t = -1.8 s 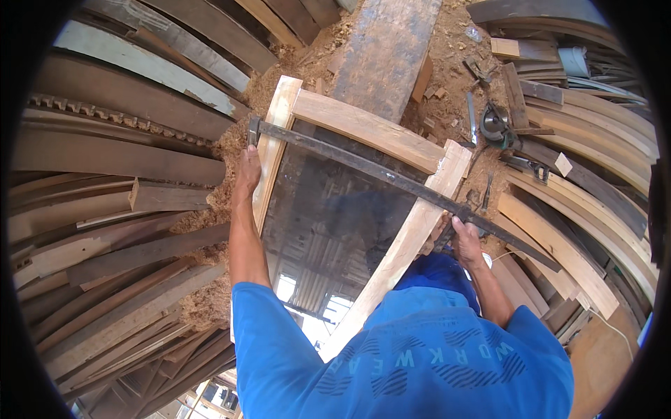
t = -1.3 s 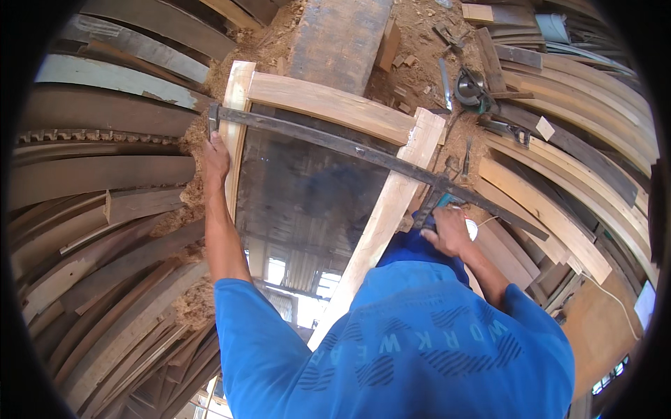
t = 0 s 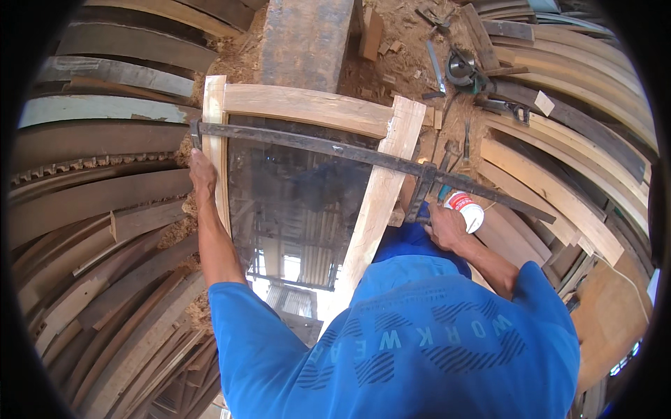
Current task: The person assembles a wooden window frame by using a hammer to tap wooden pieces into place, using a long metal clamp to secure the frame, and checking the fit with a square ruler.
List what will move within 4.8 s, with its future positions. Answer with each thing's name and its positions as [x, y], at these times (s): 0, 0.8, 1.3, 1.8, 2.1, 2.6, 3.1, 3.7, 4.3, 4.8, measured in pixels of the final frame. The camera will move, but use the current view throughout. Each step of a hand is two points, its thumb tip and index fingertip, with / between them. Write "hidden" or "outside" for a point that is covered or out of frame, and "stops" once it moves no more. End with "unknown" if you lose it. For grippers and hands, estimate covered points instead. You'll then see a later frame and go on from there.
left hand: [196, 147]/[202, 150] [195, 147]/[201, 152] [195, 146]/[199, 151] [195, 148]/[198, 151] [195, 149]/[199, 153] [195, 150]/[198, 153] [194, 148]/[193, 153] [375, 109]/[356, 111] [350, 87]/[328, 105] [365, 80]/[338, 119]
right hand: [424, 229]/[433, 215] [425, 238]/[430, 218] [430, 238]/[434, 223] [430, 231]/[435, 220] [427, 232]/[433, 217] [425, 235]/[431, 219] [426, 233]/[432, 224] [460, 191]/[460, 190] [431, 175]/[432, 169] [432, 167]/[435, 167]

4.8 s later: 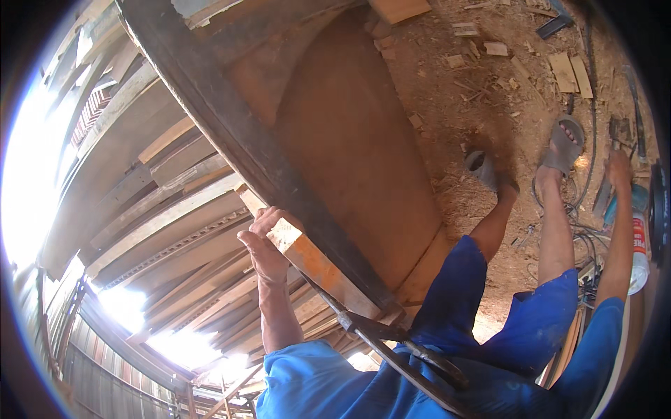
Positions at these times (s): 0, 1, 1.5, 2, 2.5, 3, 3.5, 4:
dark-handled hatchet: [612, 168] [533, 395] outside [272, 389] [291, 363] [247, 359] [197, 272] [235, 253]
wooden window frame with glass pane: [304, 257] [304, 257] [304, 257] [304, 257] [304, 257] [304, 257] [304, 257] [302, 272]
left hand: [236, 236]/[296, 231] [272, 191]/[320, 180] [292, 200]/[301, 186] [293, 199]/[308, 189] [291, 198]/[307, 185] [266, 191]/[249, 177] [262, 195]/[254, 193] [249, 179]/[257, 172]
right hand: [604, 156]/[610, 152] [564, 355]/[565, 349] unknown

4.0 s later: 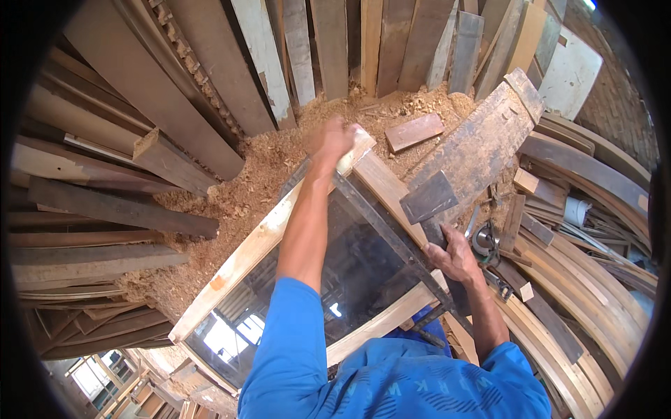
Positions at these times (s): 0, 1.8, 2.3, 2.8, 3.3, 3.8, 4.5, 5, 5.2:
long metal bar clamp: [411, 260] [411, 260] [411, 260] [412, 279] [405, 281] [401, 283] [397, 281] [411, 275] [418, 271]
dark-handled hatchet: [438, 236] [430, 184] [478, 175] [482, 187] stops
left hand: [356, 132]/[336, 124] [298, 174]/[291, 181] [296, 172]/[293, 177] [284, 161]/[280, 172] [274, 156]/[268, 167] [273, 160]/[264, 171] [274, 160]/[265, 172] [304, 146]/[289, 141] [352, 155]/[330, 138]
right hand: [429, 248]/[434, 236] [420, 184]/[419, 183] [476, 187]/[482, 172] [422, 346]/[432, 335] [413, 346]/[417, 339] [415, 345]/[419, 338] [414, 347]/[417, 338] [475, 246]/[488, 227] [472, 208]/[480, 196]

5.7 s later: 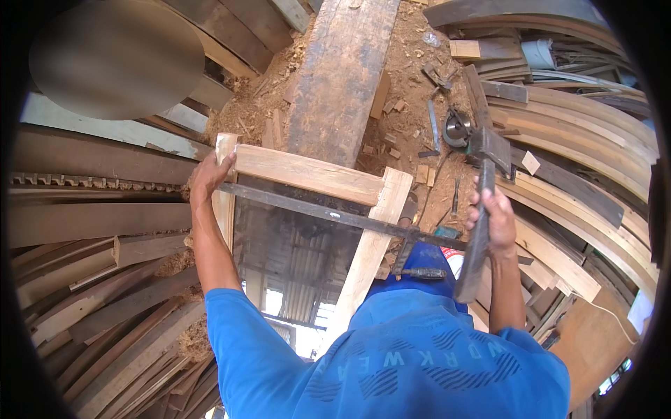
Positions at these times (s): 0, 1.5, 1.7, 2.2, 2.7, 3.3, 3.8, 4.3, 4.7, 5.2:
dark-handled hatchet: [484, 204] [173, 101] [175, 86] [213, 96] [320, 111] [331, 130] [350, 141] [375, 84] [378, 86] [332, 145]
left hand: [234, 154]/[223, 153] [223, 221]/[231, 228] [225, 219]/[232, 225] [227, 220]/[234, 226] [228, 220]/[234, 226] [228, 220]/[231, 225] [223, 223]/[230, 227] [264, 147]/[233, 138] [243, 144]/[228, 139] [258, 157]/[236, 151]
right hand: [482, 193]/[472, 187] [184, 110]/[185, 83] [180, 102]/[179, 90] [218, 99]/[221, 100] [320, 118]/[326, 105] [337, 139]/[342, 125] [360, 147]/[362, 134] [384, 100]/[384, 70] [384, 111]/[390, 84] [361, 156]/[360, 140]

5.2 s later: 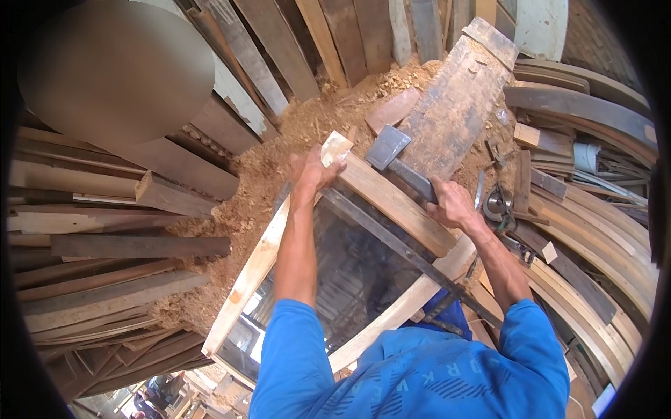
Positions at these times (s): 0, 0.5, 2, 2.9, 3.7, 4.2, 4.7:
long metal bar clamp: [419, 262] [419, 262] [419, 271] [427, 290] stops
dark-handled hatchet: [419, 183] [472, 220] [459, 157] [460, 148] [481, 175] [504, 227] [496, 240]
wooden window frame with glass pane: [338, 267] [342, 269] [327, 273] [313, 269] [298, 293] [301, 276] [301, 276]
left hand: [344, 165]/[321, 150] [338, 164]/[321, 149] [466, 225]/[442, 229] [457, 245]/[449, 227] [398, 322]/[388, 317] [354, 325]/[355, 318] [344, 333]/[351, 324]
right hand: [437, 202]/[439, 188] [479, 245]/[481, 220] [431, 325]/[434, 319] [461, 182]/[469, 172] [484, 202]/[483, 197] [499, 219]/[497, 219] [498, 248]/[503, 246]

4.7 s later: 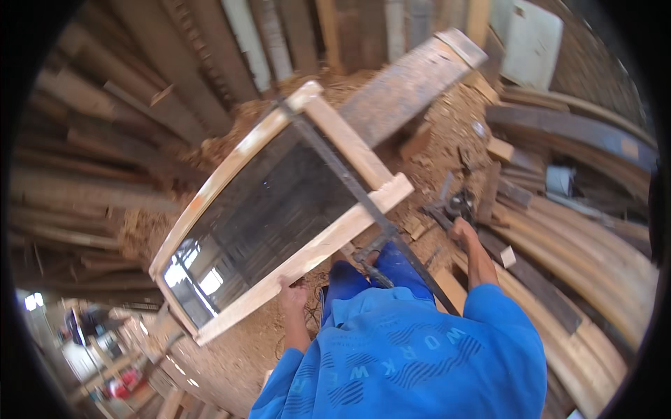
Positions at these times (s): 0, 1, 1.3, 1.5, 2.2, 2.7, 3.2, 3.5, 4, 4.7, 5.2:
dark-handled hatchet: [449, 223] [440, 206] hidden hidden hidden hidden hidden hidden hidden [434, 182] [434, 182]
small wooden-handled hammer: [170, 323] [170, 323] [170, 323] [170, 323] [168, 316] [157, 333] [224, 290] [298, 269] [456, 223] [456, 206] [428, 200]
left hand: [280, 276]/[290, 271] [282, 266]/[298, 266] [300, 269]/[308, 269] [298, 284]/[303, 286] [188, 316]/[192, 318] [184, 329]/[186, 331] [284, 291]/[285, 277] [339, 289]/[328, 270] [370, 265]/[375, 266] [403, 155]/[393, 162] [418, 162]/[396, 175]
right hand: [450, 233]/[456, 234] [440, 214]/[439, 213] [426, 195]/[429, 190] [388, 192]/[392, 178] [328, 247]/[326, 228] [327, 246]/[326, 229] [256, 300]/[252, 280] [310, 262]/[311, 260] [442, 230]/[442, 229] [442, 234]/[443, 227] [427, 229]/[427, 222]

